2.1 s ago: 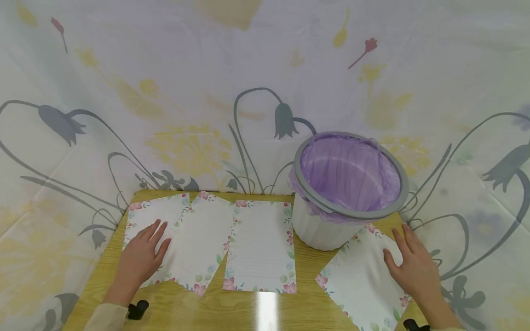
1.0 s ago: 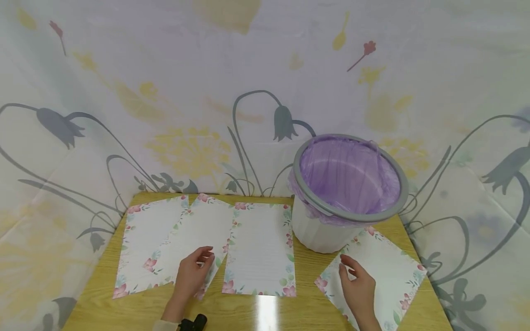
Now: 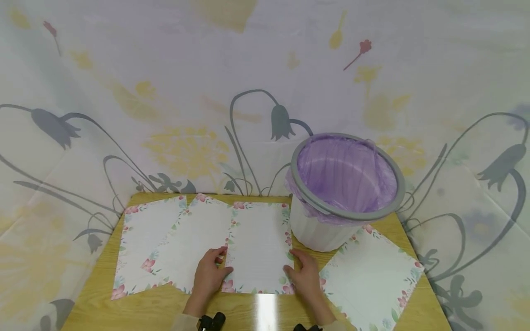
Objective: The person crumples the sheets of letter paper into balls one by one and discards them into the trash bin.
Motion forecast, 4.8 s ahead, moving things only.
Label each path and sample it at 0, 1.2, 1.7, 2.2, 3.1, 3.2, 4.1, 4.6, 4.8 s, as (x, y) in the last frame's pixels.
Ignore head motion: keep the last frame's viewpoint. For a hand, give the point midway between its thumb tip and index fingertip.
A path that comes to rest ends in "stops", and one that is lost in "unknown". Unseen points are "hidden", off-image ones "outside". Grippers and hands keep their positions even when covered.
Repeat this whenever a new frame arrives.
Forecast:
left hand: (233, 256) (240, 255) (253, 262) (250, 263) (241, 264) (240, 263) (238, 267) (245, 273) (245, 273)
right hand: (290, 257) (285, 262) (282, 261) (282, 260) (289, 257) (290, 256) (280, 238) (269, 234) (270, 234)

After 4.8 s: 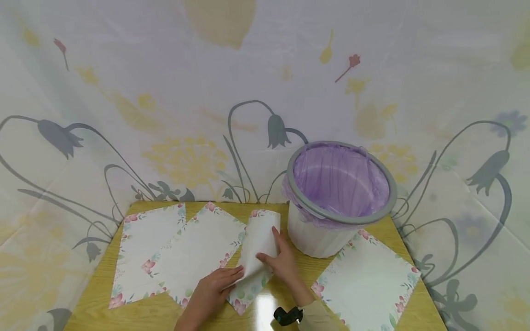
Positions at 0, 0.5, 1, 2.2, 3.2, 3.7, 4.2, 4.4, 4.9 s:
floral-bordered letter paper: (257, 255) (257, 264) (253, 270) (250, 276) (255, 268) (250, 263) (248, 264) (249, 263) (252, 262)
left hand: (243, 279) (244, 278) (244, 271) (246, 256) (249, 260) (236, 255) (229, 254) (233, 255) (239, 260)
right hand: (268, 239) (267, 244) (260, 253) (254, 268) (269, 256) (265, 255) (264, 265) (266, 262) (268, 256)

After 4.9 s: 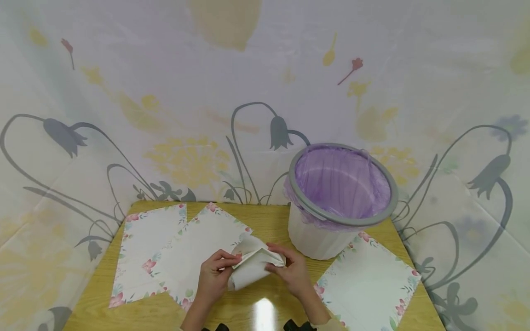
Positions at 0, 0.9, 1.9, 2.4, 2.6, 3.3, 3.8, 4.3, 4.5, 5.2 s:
floral-bordered letter paper: (253, 262) (259, 256) (256, 273) (258, 272) (256, 272) (259, 268) (260, 269) (262, 264) (261, 264) (253, 270)
left hand: (240, 261) (252, 266) (256, 270) (256, 266) (253, 265) (255, 265) (258, 261) (258, 260) (254, 259) (248, 259)

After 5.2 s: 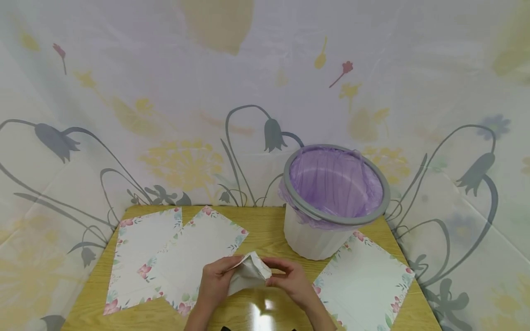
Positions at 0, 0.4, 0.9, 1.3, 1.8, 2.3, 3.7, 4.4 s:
floral-bordered letter paper: (250, 272) (254, 270) (263, 268) (261, 272) (258, 273) (257, 274) (256, 268) (255, 268)
left hand: (245, 260) (249, 261) (260, 265) (258, 262) (262, 267) (264, 269) (261, 264) (260, 266)
right hand: (266, 268) (266, 265) (274, 260) (273, 265) (272, 268) (271, 268) (267, 263) (265, 265)

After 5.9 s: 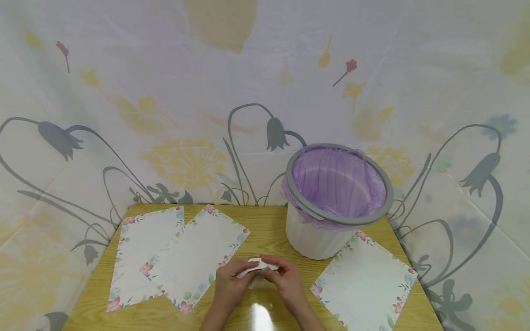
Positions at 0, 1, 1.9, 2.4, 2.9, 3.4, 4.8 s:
floral-bordered letter paper: (258, 268) (262, 279) (261, 267) (264, 266) (266, 272) (262, 271) (255, 264)
left hand: (262, 266) (263, 273) (258, 262) (264, 264) (258, 269) (261, 276) (254, 255)

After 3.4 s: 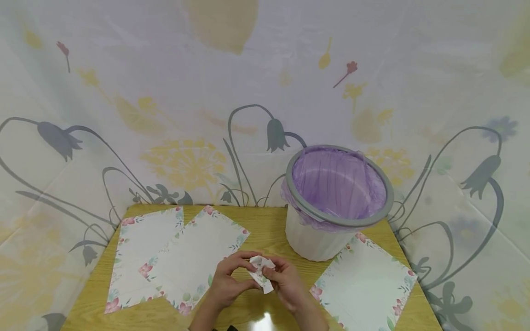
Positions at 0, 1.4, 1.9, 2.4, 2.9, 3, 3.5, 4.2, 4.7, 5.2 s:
floral-bordered letter paper: (262, 272) (255, 266) (254, 262) (257, 259) (262, 253) stops
left hand: (261, 277) (253, 256) (253, 254) (258, 251) (263, 251) (262, 248) (266, 246) (268, 249) (266, 249) (261, 248)
right hand: (263, 263) (263, 267) (261, 265) (262, 258) (267, 253) (268, 253) (272, 253) (272, 253) (270, 251) (292, 246)

